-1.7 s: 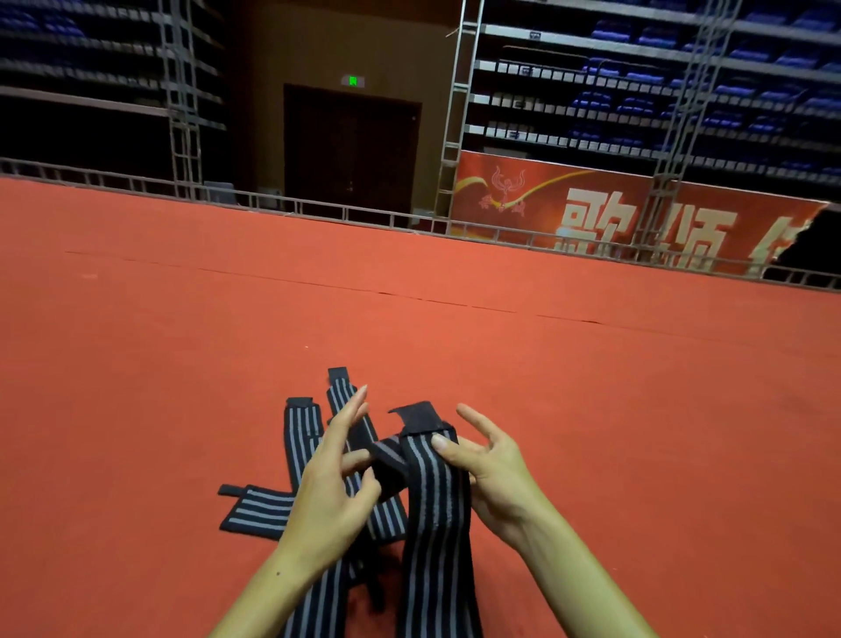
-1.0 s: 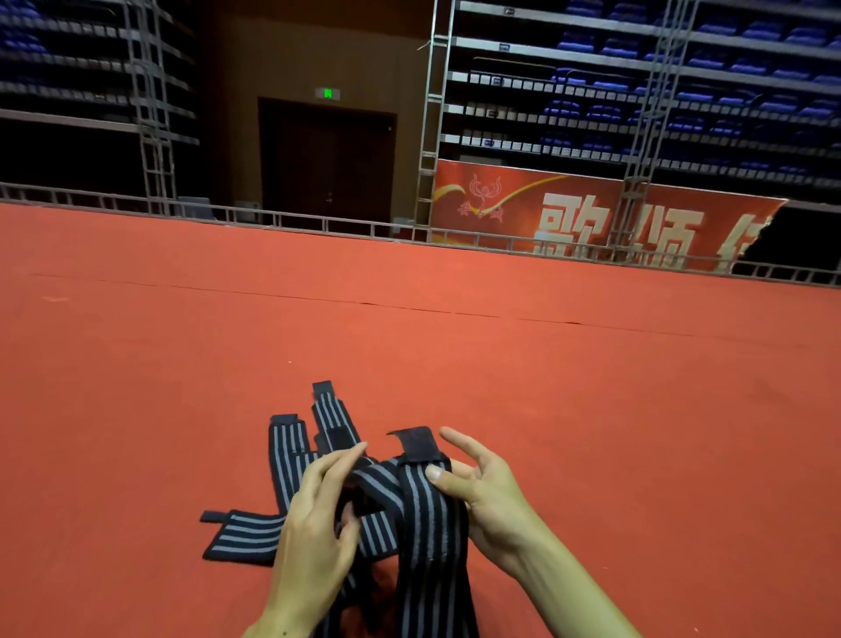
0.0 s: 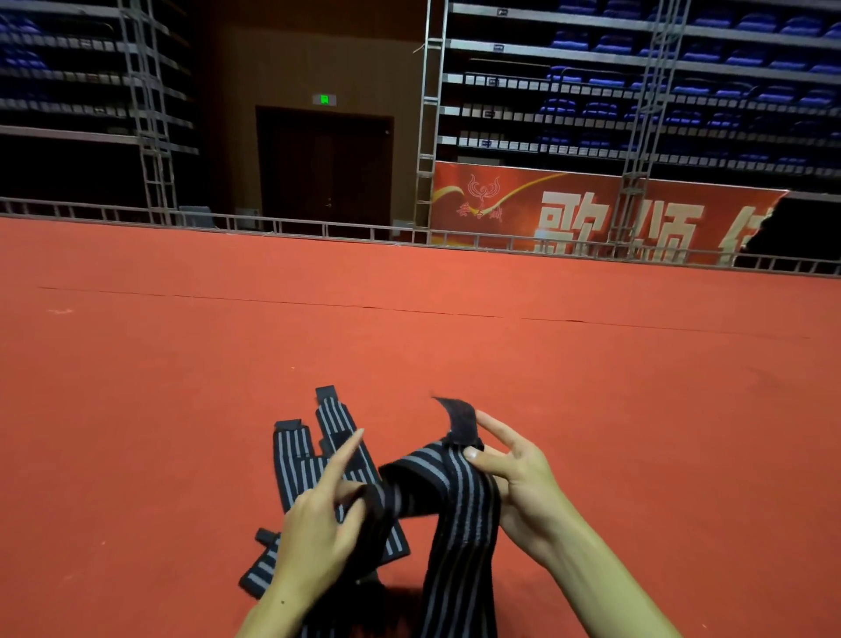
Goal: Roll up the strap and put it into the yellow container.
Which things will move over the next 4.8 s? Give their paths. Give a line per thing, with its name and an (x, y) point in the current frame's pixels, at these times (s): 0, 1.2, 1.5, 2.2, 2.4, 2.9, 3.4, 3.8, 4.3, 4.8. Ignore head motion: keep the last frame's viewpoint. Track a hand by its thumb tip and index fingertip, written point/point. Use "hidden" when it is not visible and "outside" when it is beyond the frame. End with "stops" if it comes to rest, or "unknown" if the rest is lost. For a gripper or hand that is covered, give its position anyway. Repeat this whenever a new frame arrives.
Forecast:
pair of black and gray striped straps: (463, 533) (431, 527) (442, 525) (448, 529) (440, 516) (455, 505) (451, 508) (447, 502) (450, 445) (457, 456)
black and gray striped wrist wrap: (365, 526) (242, 548) stops
left hand: (362, 500)/(361, 427) (412, 398)/(364, 365) (416, 426)/(370, 369) (409, 403)/(386, 378) (377, 396)/(350, 363) (437, 399)/(413, 332) (431, 402)/(410, 332) (437, 389)/(407, 327) (451, 300)/(440, 246) (456, 291)/(450, 271)
right hand: (460, 459)/(465, 416) (448, 444)/(453, 406) (454, 446)/(448, 428) (451, 468)/(442, 454) (462, 457)/(452, 449) (461, 402)/(461, 386) (461, 410)/(481, 391) (463, 379)/(466, 352) (482, 278)/(486, 247) (489, 281)/(495, 249)

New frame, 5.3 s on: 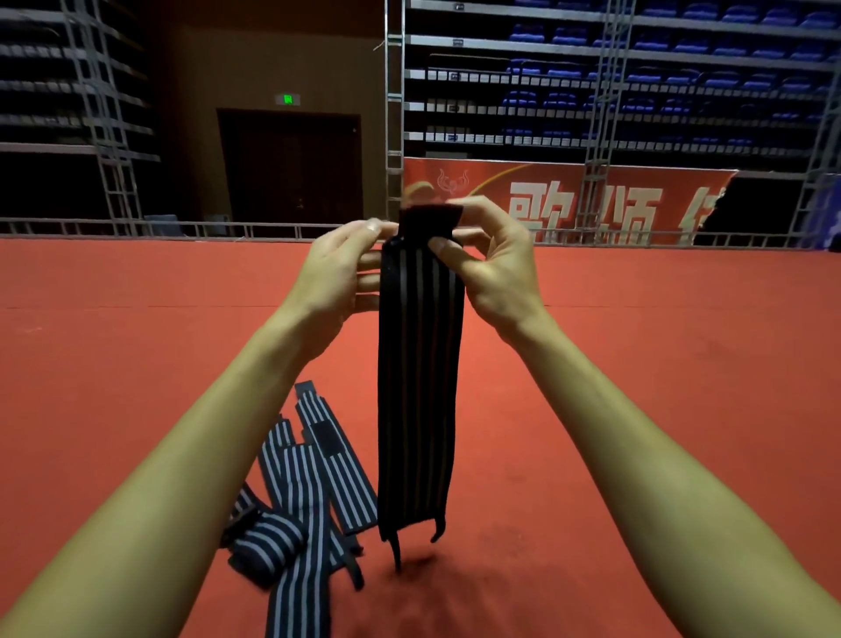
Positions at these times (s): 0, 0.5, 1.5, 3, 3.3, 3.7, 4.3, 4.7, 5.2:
pair of black and gray striped straps: (418, 381) (398, 422) (403, 428) (386, 445) (391, 437) (398, 441) (412, 465) (393, 446) (396, 464)
left hand: (378, 226)/(405, 237) (409, 273)/(407, 245) (402, 289)/(402, 282) (385, 320)/(384, 287) (383, 311)/(385, 297) (387, 285)/(392, 310) (409, 347)/(395, 306) (406, 336)/(391, 290) (387, 313)/(399, 322)
right hand: (433, 242)/(437, 218) (436, 274)/(427, 247) (431, 302)/(416, 268) (414, 324)/(419, 288) (419, 326)/(422, 290) (425, 328)/(427, 288) (436, 337)/(423, 316) (425, 348)/(427, 299) (423, 355)/(421, 321)

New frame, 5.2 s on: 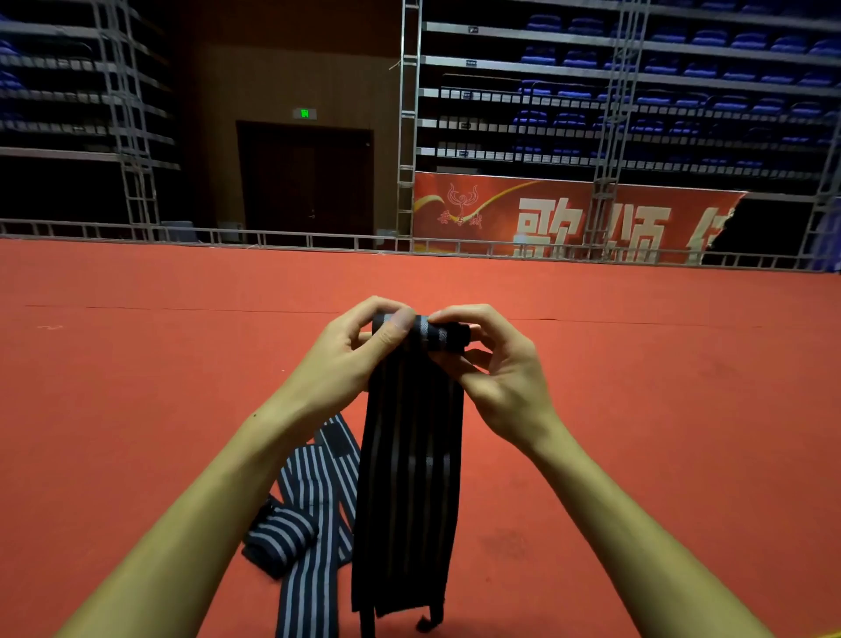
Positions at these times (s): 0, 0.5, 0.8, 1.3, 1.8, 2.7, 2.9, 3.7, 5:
pair of black and gray striped straps: (411, 454) (414, 443) (412, 433) (389, 488) (373, 477) (394, 456) (392, 449) (391, 433) (386, 424)
left hand: (408, 315)/(417, 325) (408, 369)/(410, 331) (409, 368)/(408, 331) (385, 404)/(387, 380) (364, 421)/(351, 378) (384, 444)/(375, 377) (373, 396)/(375, 377) (376, 419)/(369, 379) (374, 416)/(363, 384)
right hand: (437, 355)/(437, 324) (441, 367)/(450, 318) (435, 374)/(449, 316) (423, 424)/(426, 385) (420, 447)/(406, 410) (414, 435)/(427, 381) (417, 434)/(434, 384) (421, 406)/(424, 366) (441, 452)/(420, 405)

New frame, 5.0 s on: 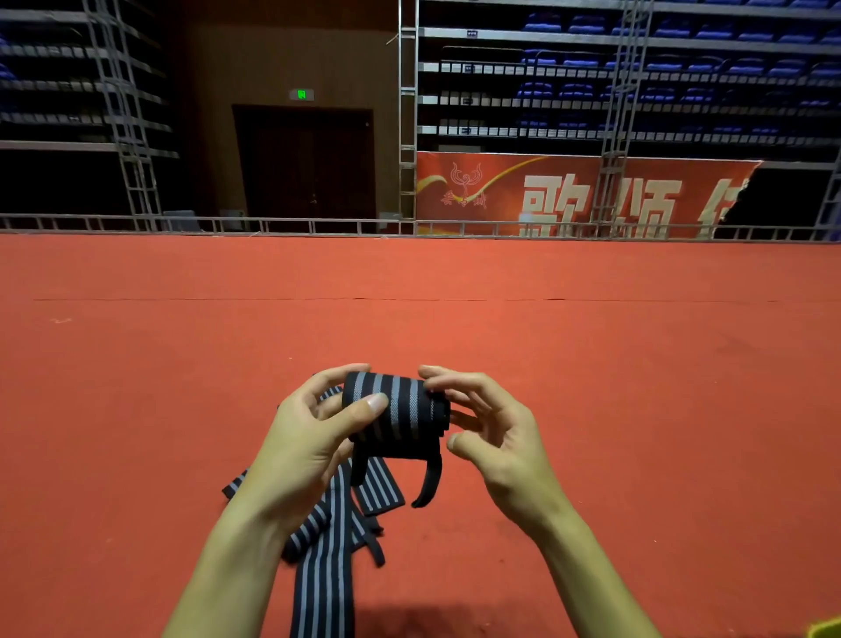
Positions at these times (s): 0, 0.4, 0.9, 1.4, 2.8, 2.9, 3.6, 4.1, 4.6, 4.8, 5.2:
pair of black and gray striped straps: (397, 410) (391, 401) (425, 398) (657, 429) outside outside outside outside outside hidden hidden
left hand: (384, 403)/(372, 370) (383, 432)/(373, 368) (424, 433)/(414, 366) (621, 480)/(597, 396) outside outside outside outside (775, 501)/(762, 455) (569, 443)/(554, 391) (300, 433)/(291, 412)
right hand: (454, 438)/(431, 391) (406, 421)/(421, 367) (437, 431)/(460, 336) (638, 469)/(646, 386) outside outside outside outside outside (646, 488)/(662, 420) (396, 456)/(411, 423)

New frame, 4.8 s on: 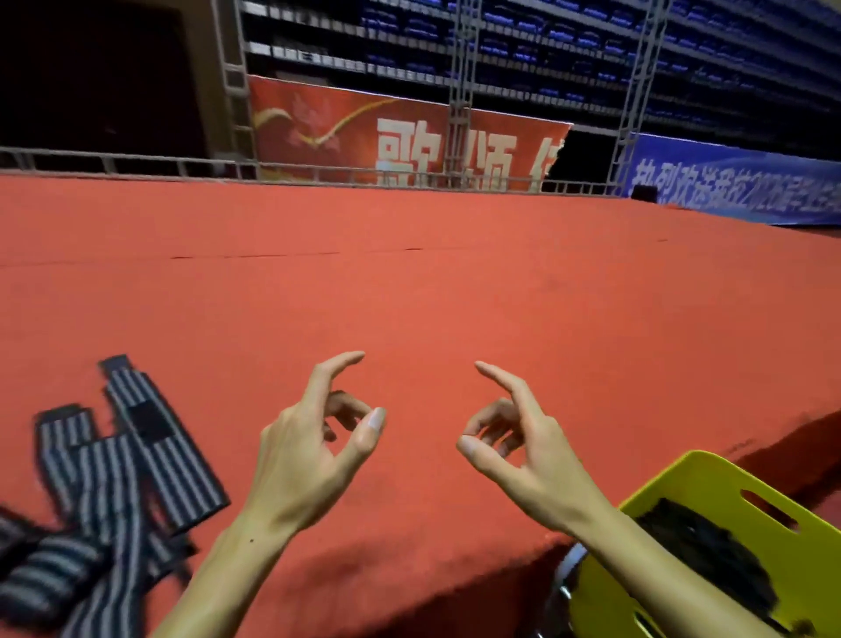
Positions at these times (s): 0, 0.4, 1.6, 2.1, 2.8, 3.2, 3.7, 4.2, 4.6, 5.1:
black and gray striped strap with velcro patch: (160, 437) (160, 437) (176, 470) (191, 493) (236, 468) (222, 468) (226, 471) (203, 461) (204, 466) (191, 406)
black and gray striped strap: (112, 533) (112, 533) (117, 559) (119, 541) (131, 519) (119, 541) (124, 509) (137, 511) (116, 507) (148, 507)
left hand: (379, 416)/(365, 355) outside (116, 469)/(97, 449) (100, 434)/(89, 398) (138, 418)/(106, 346) (164, 436)/(123, 345) (176, 441)/(114, 339) (155, 428)/(80, 335) (136, 408)/(36, 325) (170, 423)/(89, 332)
right hand: (463, 445)/(479, 368) (187, 462)/(214, 413) (222, 488)/(246, 445) (229, 505)/(246, 447) (248, 423)/(279, 371) (227, 421)/(248, 384) (219, 410)/(227, 401) (230, 404)/(235, 371) (211, 396)/(230, 362) (186, 363)/(194, 350)

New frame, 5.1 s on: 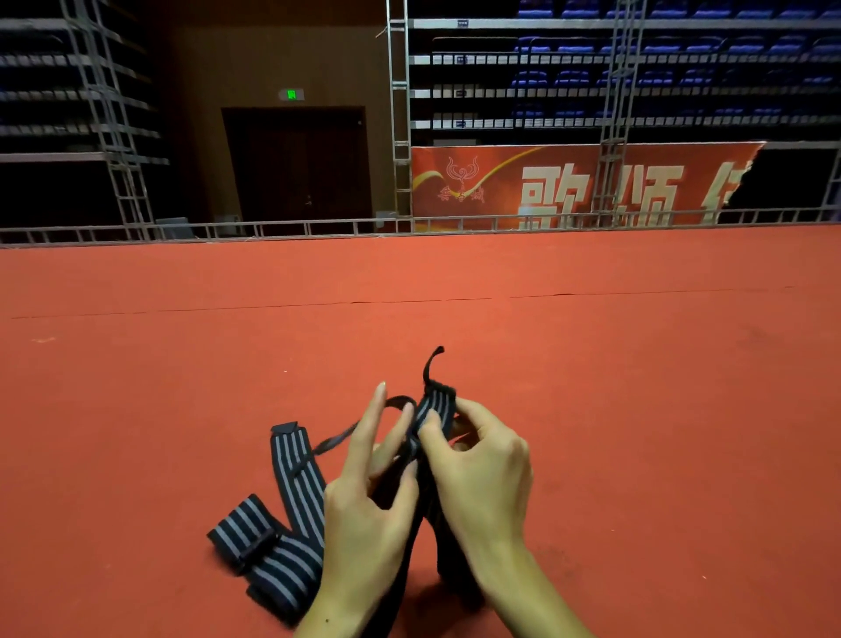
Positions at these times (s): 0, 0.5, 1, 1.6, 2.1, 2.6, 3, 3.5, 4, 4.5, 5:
black and gray striped strap with velcro patch: (436, 454) (406, 459) (420, 480) (430, 484) (429, 463) (442, 466) (450, 460) (429, 466) (394, 441) (353, 436) (353, 429)
black and gray striped strap: (398, 539) (384, 552) (384, 554) (374, 484) (387, 527) (398, 510) (407, 507) (423, 548) (398, 515) (385, 443) (413, 471)
left hand: (416, 465)/(376, 384) (397, 446)/(358, 379) (386, 440)/(356, 381) (352, 415)/(321, 340) (383, 411)/(366, 347) (364, 417)/(343, 346) (379, 413)/(358, 344) (416, 420)/(368, 344) (338, 362)/(303, 307) (316, 306)/(283, 255) (358, 274)/(331, 211)
right hand: (431, 414)/(435, 403) (415, 427)/(422, 389) (429, 429)/(430, 421) (444, 446)/(437, 437) (440, 410)/(442, 406) (459, 433)/(449, 422) (463, 418)/(453, 403) (427, 412)/(411, 390) (392, 442)/(422, 393) (346, 476)/(383, 421) (399, 284)/(434, 250)

